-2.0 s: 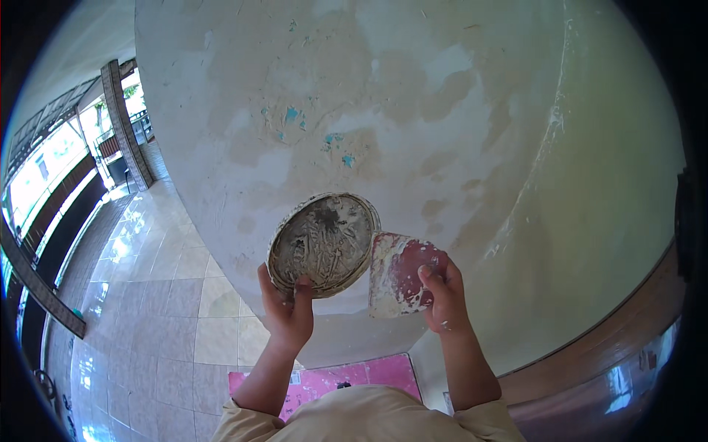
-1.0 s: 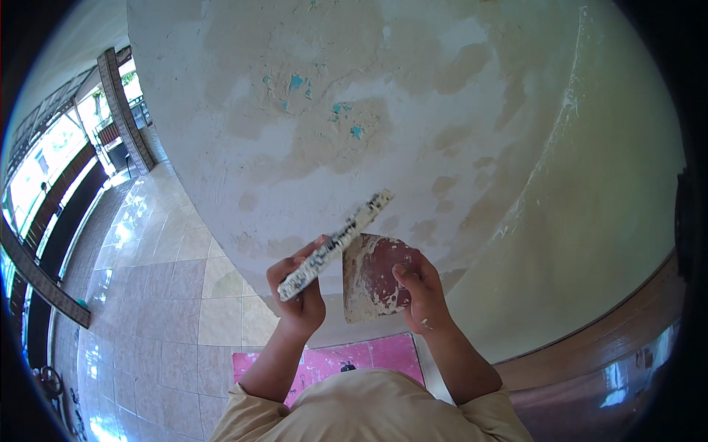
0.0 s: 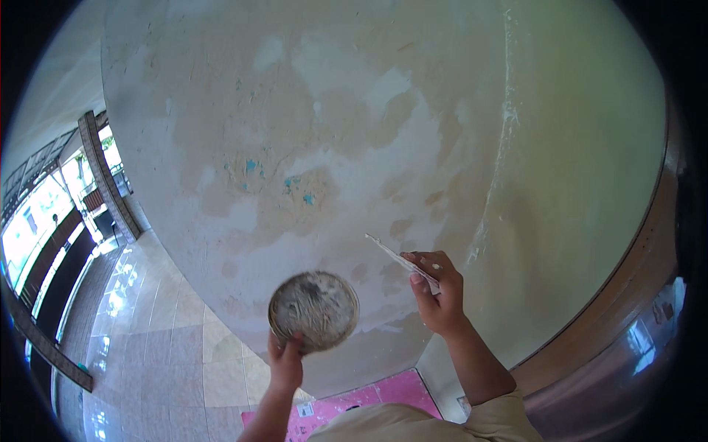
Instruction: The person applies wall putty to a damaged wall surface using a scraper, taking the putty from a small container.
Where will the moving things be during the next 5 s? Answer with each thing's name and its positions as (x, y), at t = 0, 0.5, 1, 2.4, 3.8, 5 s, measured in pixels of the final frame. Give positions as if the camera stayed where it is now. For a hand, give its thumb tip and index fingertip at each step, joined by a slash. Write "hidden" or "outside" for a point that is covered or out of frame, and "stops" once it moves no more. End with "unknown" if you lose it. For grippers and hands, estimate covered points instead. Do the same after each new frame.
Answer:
round putty-covered container lid: (314, 312) (328, 331) (323, 341) (310, 346) (314, 348) (330, 344)
dark red putty scraper: (406, 263) (393, 156) (358, 199) (390, 223) (392, 206) (348, 176)
left hand: (298, 334)/(287, 315) (312, 352)/(305, 335) (308, 361)/(303, 346) (293, 362)/(291, 348) (297, 363)/(295, 349) (311, 362)/(306, 347)
right hand: (416, 273)/(411, 255) (412, 185)/(386, 165) (358, 231)/(346, 224) (392, 237)/(392, 221) (401, 203)/(416, 193) (368, 161)/(370, 151)

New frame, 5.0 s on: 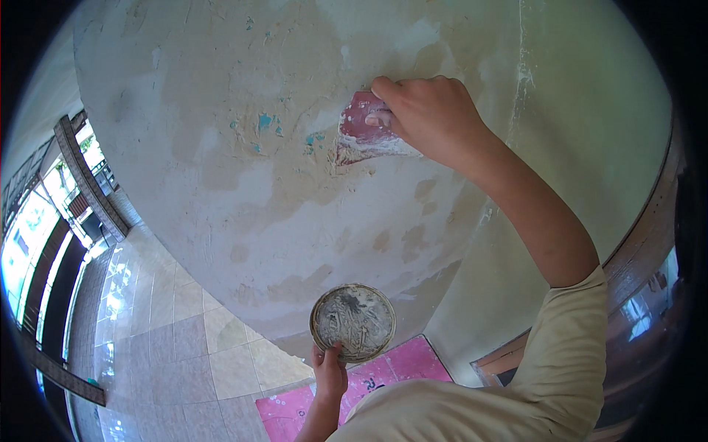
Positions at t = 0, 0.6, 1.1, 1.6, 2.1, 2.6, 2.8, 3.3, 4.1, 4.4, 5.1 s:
round putty-covered container lid: (353, 323) (336, 329) (336, 329) (337, 328) (332, 329) (333, 329) (332, 328) (332, 328) (334, 327) stops
dark red putty scraper: (373, 130) (387, 135) (396, 114) (378, 167) (384, 173) (384, 162) (391, 196) (389, 179) (389, 199) (383, 196) (437, 272)
left hand: (336, 345)/(327, 330) (322, 351)/(315, 339) (320, 351)/(313, 337) (321, 349)/(315, 337) (315, 348)/(311, 336) (314, 347)/(311, 333) (315, 347)/(310, 333) (315, 348)/(311, 334) (317, 347)/(314, 333) (318, 346)/(313, 331) (315, 346)/(322, 327)
right hand: (395, 113)/(398, 101) (400, 123)/(411, 102) (404, 111)/(418, 90) (396, 160)/(393, 166) (404, 171)/(394, 178) (404, 162)/(402, 165) (404, 185)/(400, 186) (404, 173)/(399, 176) (405, 187)/(406, 192) (396, 193)/(400, 194) (452, 269)/(447, 251)

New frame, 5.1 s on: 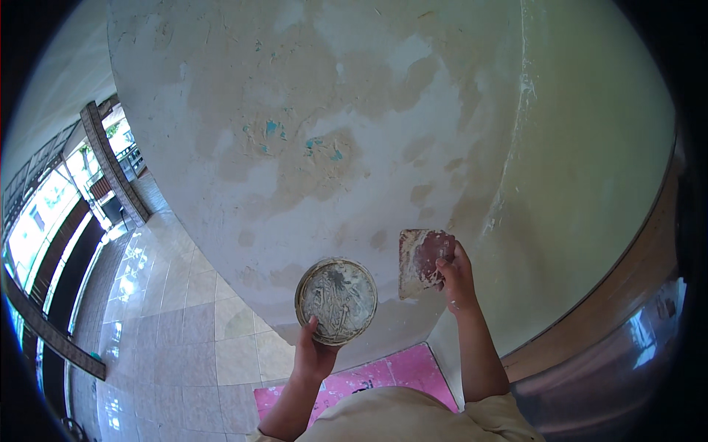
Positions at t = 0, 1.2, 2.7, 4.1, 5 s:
round putty-covered container lid: (335, 302) (370, 285) (331, 280) (325, 295) (316, 303)
dark red putty scraper: (426, 261) (430, 251) (361, 266) (409, 174) (388, 177)
left hand: (312, 318)/(322, 304) (368, 308)/(358, 294) (330, 296)/(321, 285) (309, 309)/(301, 293) (299, 315)/(294, 298)
right hand: (439, 259)/(436, 244) (441, 249)/(436, 235) (376, 262)/(376, 248) (418, 195)/(410, 177) (390, 200)/(371, 184)

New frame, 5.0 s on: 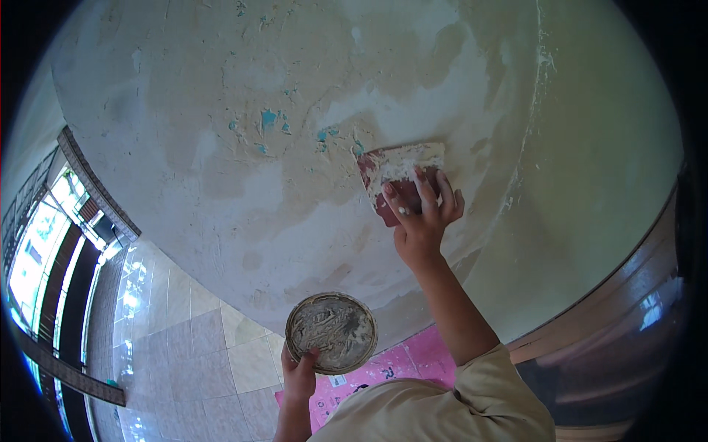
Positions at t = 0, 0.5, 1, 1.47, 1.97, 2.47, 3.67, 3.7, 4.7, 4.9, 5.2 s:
round putty-covered container lid: (331, 333) (331, 332) (331, 331) (334, 333) (335, 333) (337, 333) (333, 334) (335, 334) (338, 337) (338, 337) (345, 336)
dark red putty scraper: (402, 178) (400, 190) (407, 181) (410, 192) (378, 193) (337, 224) (386, 187) (376, 193) (376, 198) (354, 199) (354, 224)
left hand: (314, 350)/(305, 330) (313, 348)/(306, 328) (312, 348)/(304, 326) (314, 347)/(308, 327) (316, 349)/(309, 326) (317, 347)/(311, 327) (315, 348)/(310, 326) (316, 347)/(311, 326) (319, 348)/(315, 329) (320, 348)/(317, 329) (325, 347)/(322, 328)
right hand: (407, 206)/(381, 191) (403, 217)/(380, 199) (408, 215)/(388, 195) (403, 226)/(388, 201) (378, 237)/(370, 201) (360, 255)/(355, 229) (380, 232)/(375, 207) (377, 232)/(373, 207) (365, 236)/(355, 202) (347, 236)/(335, 207) (362, 241)/(356, 224)

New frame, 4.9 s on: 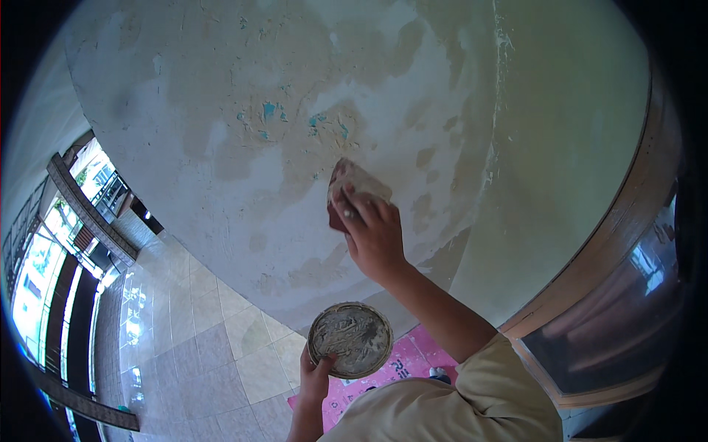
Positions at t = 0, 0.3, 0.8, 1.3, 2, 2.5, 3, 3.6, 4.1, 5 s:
round putty-covered container lid: (350, 340) (357, 339) (349, 340) (353, 297) (387, 231) (408, 237) (421, 238) (410, 255) (388, 273) (365, 298)
dark red putty scraper: (354, 191) (357, 217) (394, 183) (445, 256) (468, 250) (502, 218) (494, 216) (449, 224) (424, 242) (409, 152)
left hand: (333, 354)/(327, 334) (338, 352)/(332, 332) (333, 356)/(324, 336) (337, 324)/(316, 302) (374, 266)/(350, 248) (396, 260)/(368, 243) (406, 263)/(376, 251) (393, 280)/(368, 262) (371, 295)/(346, 270) (341, 310)/(324, 291)
right hand: (350, 231)/(335, 200) (367, 235)/(360, 217) (404, 174)/(404, 167) (466, 237)/(458, 226) (489, 237)/(478, 215) (522, 207)/(509, 186) (513, 217)/(506, 193) (471, 247)/(460, 217) (448, 255)/(433, 227) (404, 191)/(389, 188)

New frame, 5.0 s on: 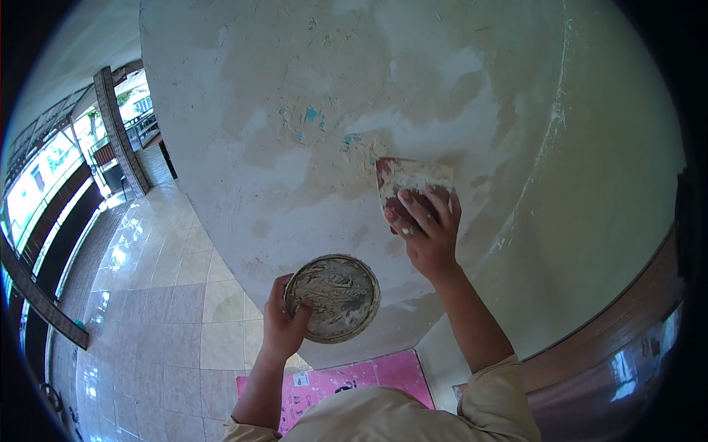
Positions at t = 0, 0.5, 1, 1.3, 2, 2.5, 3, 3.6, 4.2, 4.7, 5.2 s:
round putty-covered container lid: (332, 298) (337, 296) (325, 284) (330, 268) (353, 299) (341, 316) (327, 321) (331, 337) (343, 332) (364, 314) (363, 297)
dark red putty scraper: (415, 190) (407, 188) (407, 296) (399, 289) (358, 292) (381, 137) (381, 155) (378, 177) (425, 255) (451, 264) (457, 282)
left hand: (308, 299)/(301, 278) (309, 299)/(302, 277) (300, 294)/(286, 272) (306, 285)/(287, 268) (330, 298)/(326, 272) (319, 313)/(314, 290) (306, 316)/(304, 297) (311, 340)/(308, 315) (321, 331)/(335, 327) (336, 333)/(356, 321) (354, 325)/(345, 303)
right hand: (399, 221)/(386, 214) (399, 223)/(381, 214) (431, 300)/(427, 282) (417, 291)/(415, 281) (391, 297)/(378, 284) (383, 181)/(362, 166) (381, 187)/(361, 175) (388, 212)/(371, 195) (445, 265)/(450, 248) (470, 273)/(472, 256) (474, 286)/(475, 267)

